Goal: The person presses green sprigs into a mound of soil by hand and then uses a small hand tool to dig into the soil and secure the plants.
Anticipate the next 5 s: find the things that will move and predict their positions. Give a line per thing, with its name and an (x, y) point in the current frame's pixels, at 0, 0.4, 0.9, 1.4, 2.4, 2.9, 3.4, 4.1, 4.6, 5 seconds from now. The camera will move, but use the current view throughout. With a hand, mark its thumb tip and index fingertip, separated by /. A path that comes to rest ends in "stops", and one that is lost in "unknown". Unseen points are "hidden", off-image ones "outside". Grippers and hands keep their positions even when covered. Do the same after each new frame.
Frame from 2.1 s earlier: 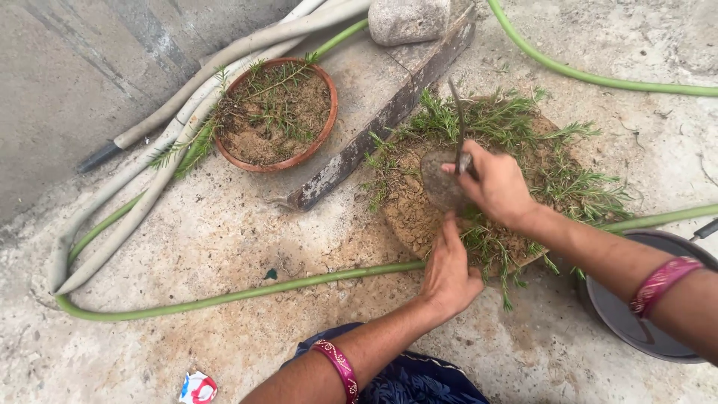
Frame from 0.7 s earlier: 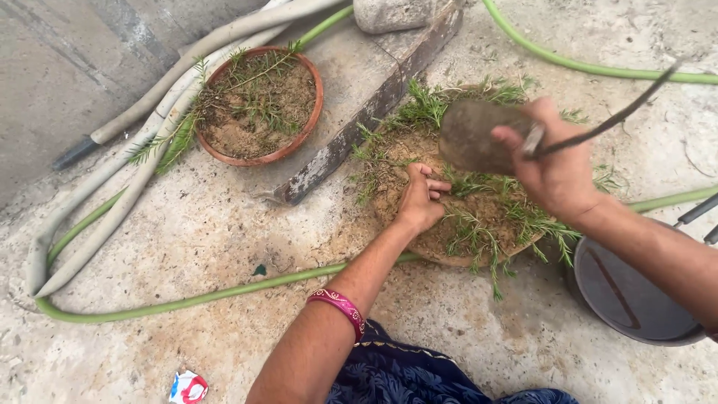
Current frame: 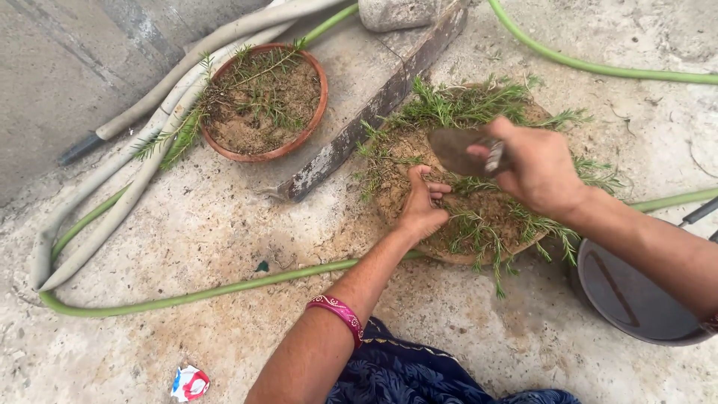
metal hand trowel: (467, 153) (470, 147) (453, 185) (452, 193) (470, 156) (450, 187) (455, 184) (482, 189) (495, 173) (474, 184)
left hand: (437, 218)/(430, 167) (436, 219)/(429, 167) (441, 218)/(428, 169) (442, 217)/(413, 170) stops
right hand: (473, 150)/(489, 142) (481, 143)/(497, 137) (466, 191)/(474, 177) (473, 194)/(475, 178) (480, 153)/(494, 143) (468, 187)/(467, 173) (470, 177)/(469, 161) (508, 191)/(506, 182) (508, 166)/(523, 160) (488, 180)/(489, 176)

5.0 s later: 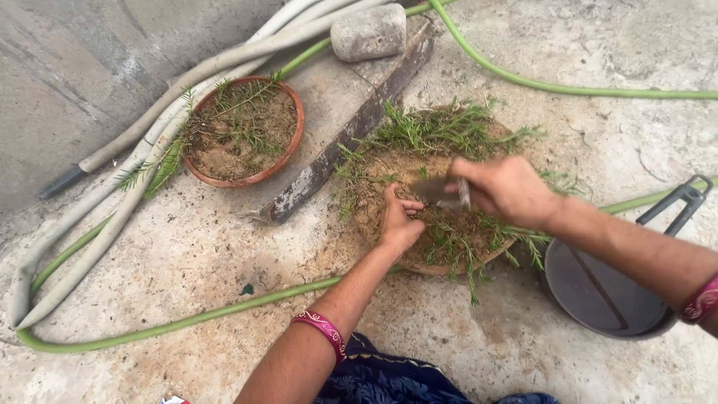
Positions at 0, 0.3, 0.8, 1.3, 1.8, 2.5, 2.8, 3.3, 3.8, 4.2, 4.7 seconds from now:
metal hand trowel: (443, 192) (440, 194) (523, 109) (485, 181) (481, 169) (477, 180) (498, 188) (510, 168) (498, 132) (500, 134) (502, 141)
left hand: (416, 228)/(395, 181) (419, 226)/(381, 185) (480, 232)/(467, 177) (463, 247)/(477, 218) (473, 252)/(481, 217) (472, 253)/(478, 216) (474, 250)/(481, 217) (466, 217)/(463, 187) (486, 208)/(477, 200) (488, 179)/(480, 189) (482, 202)/(463, 172)
right hand: (455, 187)/(456, 184) (455, 194)/(454, 186) (537, 102)/(551, 86) (513, 176)/(496, 176) (490, 171)/(489, 163) (490, 172)/(486, 177) (511, 186)/(513, 177) (520, 168)/(525, 164) (504, 127)/(515, 127) (505, 131)/(517, 124) (506, 144)/(516, 146)

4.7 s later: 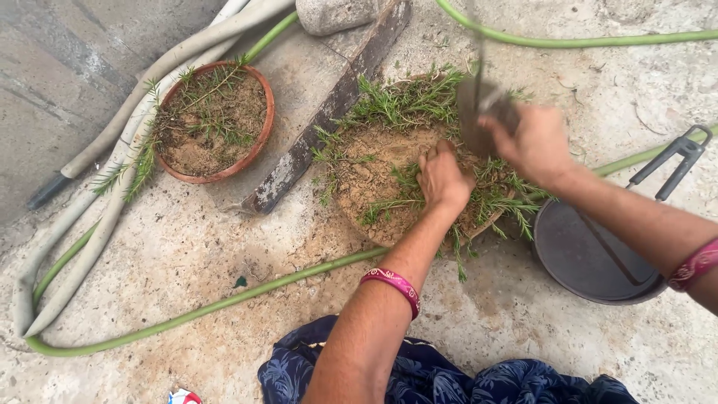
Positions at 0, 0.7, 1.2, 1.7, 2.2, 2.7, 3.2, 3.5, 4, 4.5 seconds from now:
metal hand trowel: (482, 113) (474, 88) (459, 132) (468, 139) (464, 111) (470, 111) (492, 67) (496, 65) (489, 92) (477, 113)
left hand: (467, 178)/(447, 148) (480, 186)/(435, 152) (474, 180)/(432, 147) (473, 191)/(433, 145) (473, 190)/(432, 145) (472, 187)/(427, 137) (477, 186)/(466, 122) (470, 192)/(474, 148) (479, 194)/(478, 145) (484, 190)/(470, 125)
right hand: (485, 116)/(497, 117) (472, 108)/(483, 108) (466, 126)/(482, 138) (472, 148)/(490, 159) (470, 130)/(488, 142) (473, 124)/(482, 134) (495, 81)/(506, 86) (493, 81)/(500, 94) (492, 97)/(500, 90) (482, 118)/(493, 114)

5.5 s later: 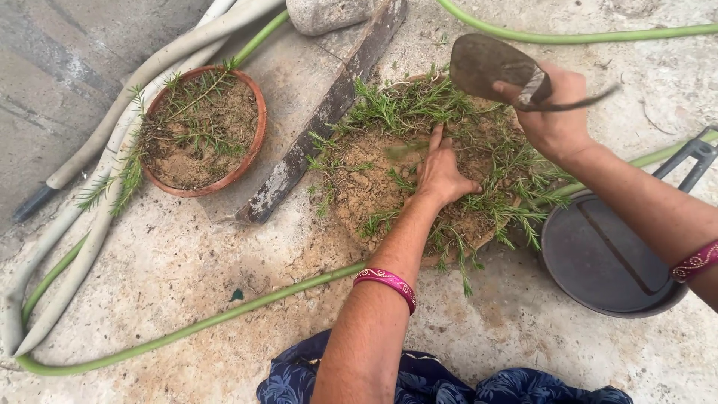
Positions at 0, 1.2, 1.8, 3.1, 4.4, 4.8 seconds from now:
metal hand trowel: (498, 72) (509, 92) (505, 92) (491, 121) (498, 114) (482, 112)
left hand: (481, 191)/(447, 137) (483, 190)/(451, 119) (482, 187)/(446, 120) (478, 186)/(457, 135) (470, 160)/(437, 140) (423, 166)/(426, 152)
right hand: (497, 85)/(505, 78) (505, 105)/(509, 116) (503, 108)/(504, 111) (498, 136)/(513, 149) (502, 127)/(513, 135) (483, 129)/(489, 134)

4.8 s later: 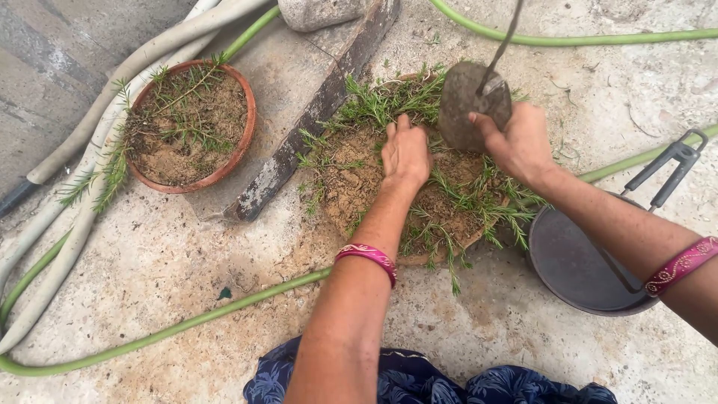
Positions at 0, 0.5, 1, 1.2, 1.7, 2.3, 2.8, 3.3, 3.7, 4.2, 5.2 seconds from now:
metal hand trowel: (473, 104) (427, 102) (412, 98) (401, 137) (400, 125) (434, 188) (433, 164) (412, 154) (422, 142) (420, 144) (407, 115)
left hand: (415, 159)/(418, 145) (381, 139)/(374, 152) (346, 130)/(350, 132) (345, 136)/(351, 134) (338, 131)/(336, 130) (368, 158)/(372, 157) (369, 163)/(378, 168) (367, 156)/(378, 157) (364, 153)/(378, 154) (365, 156)/(379, 145) (368, 179)/(368, 150)
right hand: (474, 122)/(480, 126) (428, 120)/(436, 122) (412, 121)/(422, 130) (406, 145)/(415, 145) (402, 145)/(409, 140) (430, 180)/(416, 188) (438, 173)/(429, 170) (423, 163)/(425, 153) (432, 155)/(434, 142) (424, 154)/(434, 150) (434, 132)/(430, 128)

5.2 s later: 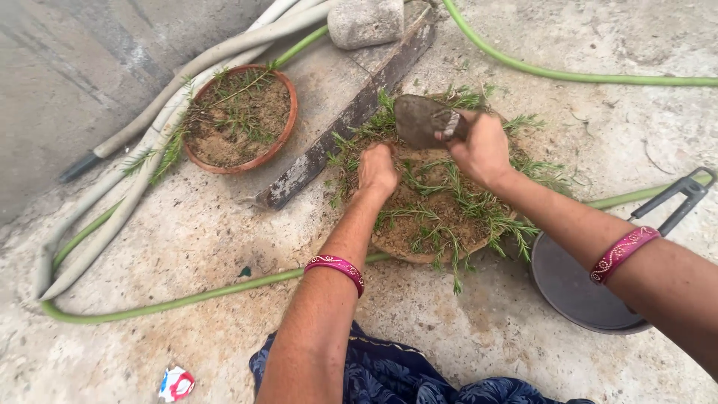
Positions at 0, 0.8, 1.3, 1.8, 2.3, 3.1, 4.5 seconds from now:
metal hand trowel: (429, 121) (419, 142) (414, 122) (443, 102) (458, 127) (518, 69) (519, 100)
left hand: (388, 177)/(391, 152) (371, 185)/(375, 181) (416, 186)/(422, 175) (413, 171)/(405, 167) (403, 151)/(412, 148) (452, 125)/(467, 115) (460, 146)/(475, 144)
right hand: (451, 138)/(447, 135) (450, 156)/(446, 144) (444, 128)/(440, 127) (453, 112)/(453, 108) (473, 125)/(474, 119) (521, 86)/(531, 85) (523, 109)/(523, 115)

